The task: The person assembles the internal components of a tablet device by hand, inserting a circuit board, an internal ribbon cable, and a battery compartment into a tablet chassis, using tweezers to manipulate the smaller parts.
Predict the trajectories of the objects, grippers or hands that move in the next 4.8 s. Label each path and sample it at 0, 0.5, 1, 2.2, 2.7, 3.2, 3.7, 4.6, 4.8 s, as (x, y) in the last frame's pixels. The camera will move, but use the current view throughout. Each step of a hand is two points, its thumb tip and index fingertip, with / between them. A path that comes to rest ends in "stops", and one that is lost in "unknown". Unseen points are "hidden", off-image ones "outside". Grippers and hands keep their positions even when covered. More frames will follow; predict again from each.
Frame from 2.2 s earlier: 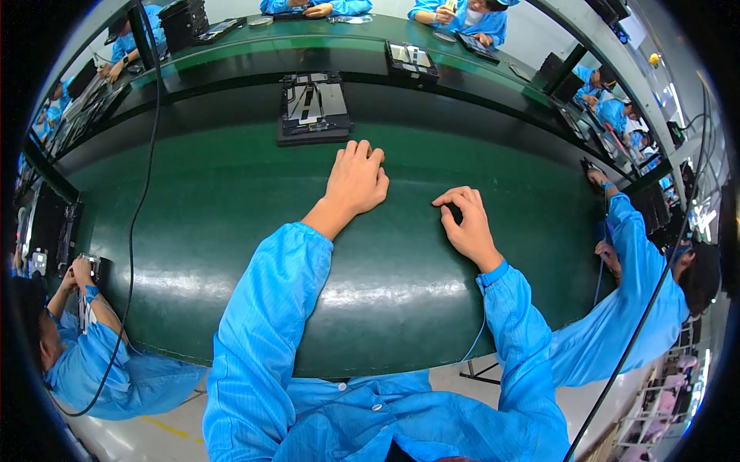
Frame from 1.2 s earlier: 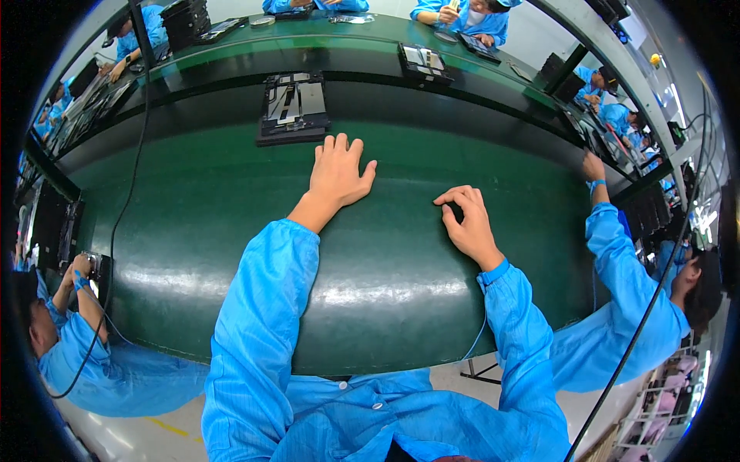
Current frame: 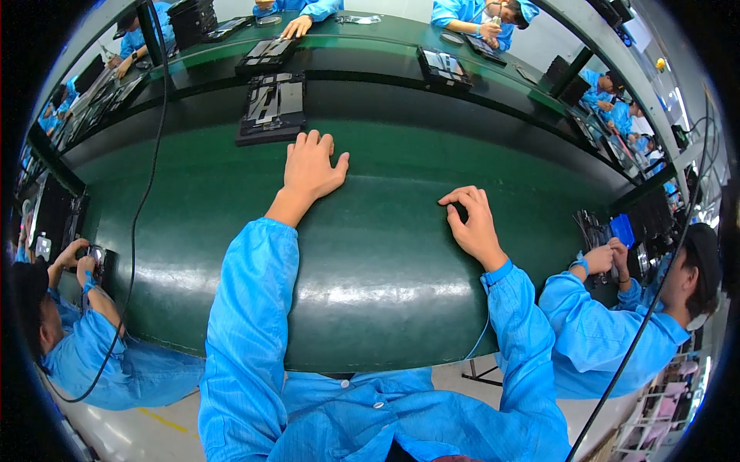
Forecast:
left hand: (343, 157)/(327, 154) (332, 155)/(317, 154) (329, 153)/(311, 153) (306, 146)/(287, 153) (294, 145)/(276, 151) (293, 146)/(271, 147) (279, 145)/(258, 149) (252, 139)/(239, 148) (246, 138)/(234, 147)

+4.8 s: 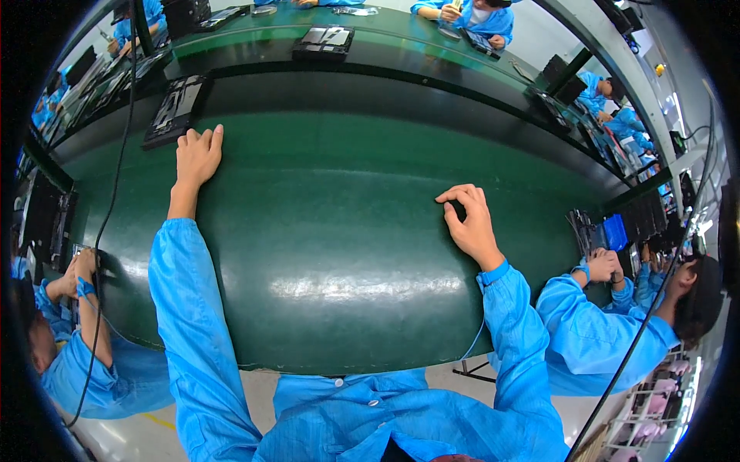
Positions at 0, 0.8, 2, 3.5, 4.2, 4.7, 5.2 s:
left hand: (222, 131)/(211, 140) (215, 130)/(198, 141) (207, 132)/(185, 142) (201, 144)/(180, 146) (205, 142)/(182, 133) (196, 145)/(202, 145) (189, 150)/(184, 147)

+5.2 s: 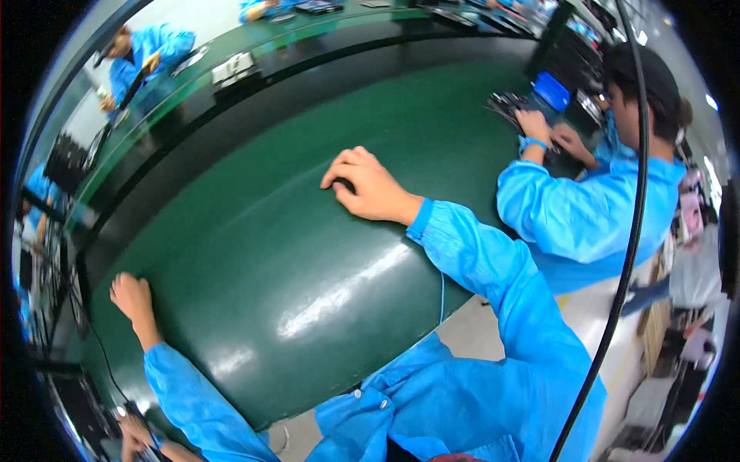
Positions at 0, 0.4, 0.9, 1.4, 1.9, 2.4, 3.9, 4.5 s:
left hand: (135, 279)/(131, 279) (124, 281)/(114, 270) (124, 278)/(102, 267) (122, 286)/(105, 276) (118, 289)/(100, 277) (128, 278)/(123, 271) (134, 280)/(126, 274) (131, 276)/(118, 264)
right hand: (341, 188)/(331, 186) (330, 195)/(320, 198) (326, 200)/(316, 201) (326, 199)/(314, 202) (325, 202)/(315, 206) (326, 201)/(314, 204) (318, 204)/(309, 207) (316, 203)/(307, 204)

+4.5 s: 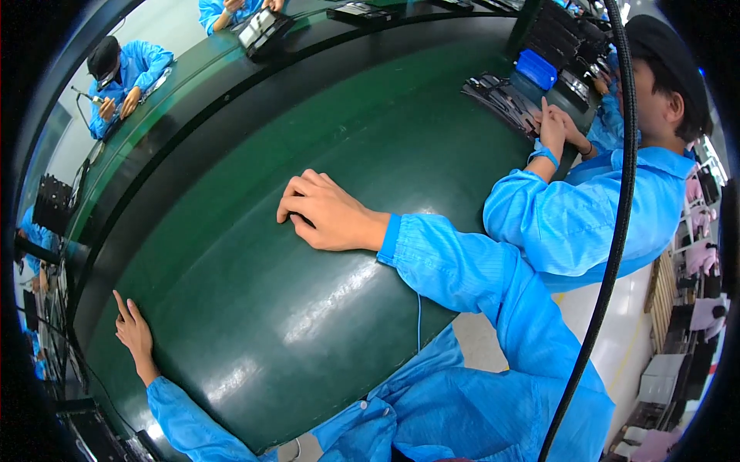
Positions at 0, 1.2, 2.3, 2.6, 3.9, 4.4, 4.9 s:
left hand: (128, 303)/(114, 291) (125, 303)/(105, 285) (133, 298)/(124, 288) (130, 298)/(120, 291) (128, 303)/(110, 294) (125, 303)/(110, 304) (125, 304)/(118, 317)

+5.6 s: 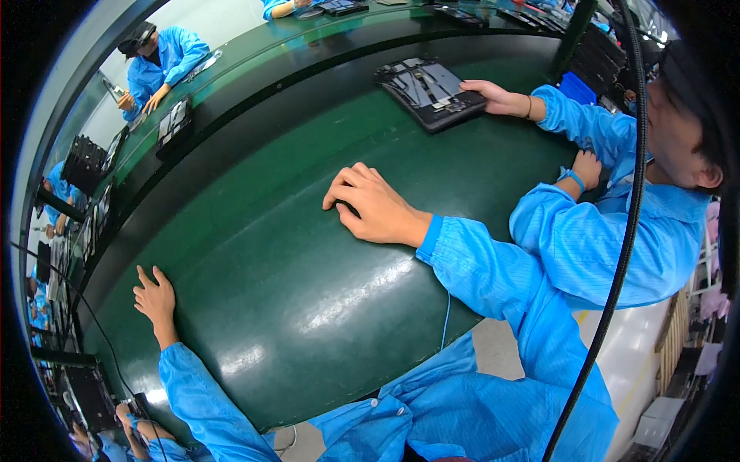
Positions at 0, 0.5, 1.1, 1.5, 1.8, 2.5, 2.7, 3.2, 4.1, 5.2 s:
open black tablet chassis with silver panel and ribbon cables: (429, 92) (429, 92) (429, 92) (429, 92) (429, 92) (429, 92) (429, 92) (429, 92) (341, 101) (324, 135)
left hand: (154, 269)/(137, 266) (153, 272)/(134, 273) (156, 266)/(145, 278) (153, 267)/(135, 265) (157, 265)/(145, 272) (156, 262)/(143, 263) (157, 259)/(143, 258) (164, 257)/(150, 258) (170, 259)/(159, 255) (167, 256)/(162, 243)

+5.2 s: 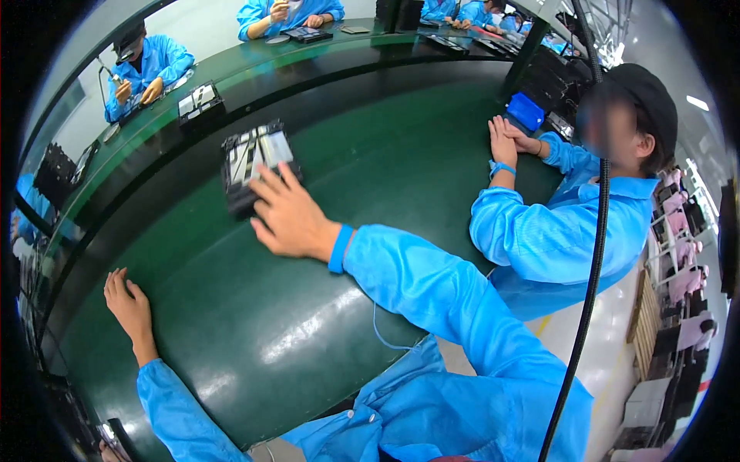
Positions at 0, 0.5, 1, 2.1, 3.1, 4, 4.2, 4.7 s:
open black tablet chassis with silver panel and ribbon cables: (260, 165) (259, 296) (292, 314) (276, 308) (305, 311) stops
left hand: (125, 282)/(120, 270) (191, 275)/(183, 250) (246, 315)/(232, 275) (358, 388)/(369, 363) (271, 303)/(266, 257) (278, 305)/(274, 251) (276, 303)/(272, 248) (276, 301)/(270, 246)
right hand: (255, 227)/(262, 208) (295, 366)/(291, 354) (283, 234)/(278, 203) (284, 243)/(276, 231) (301, 245)/(295, 237) (303, 267)/(299, 259) (302, 269)/(302, 259) (309, 269)/(307, 262)

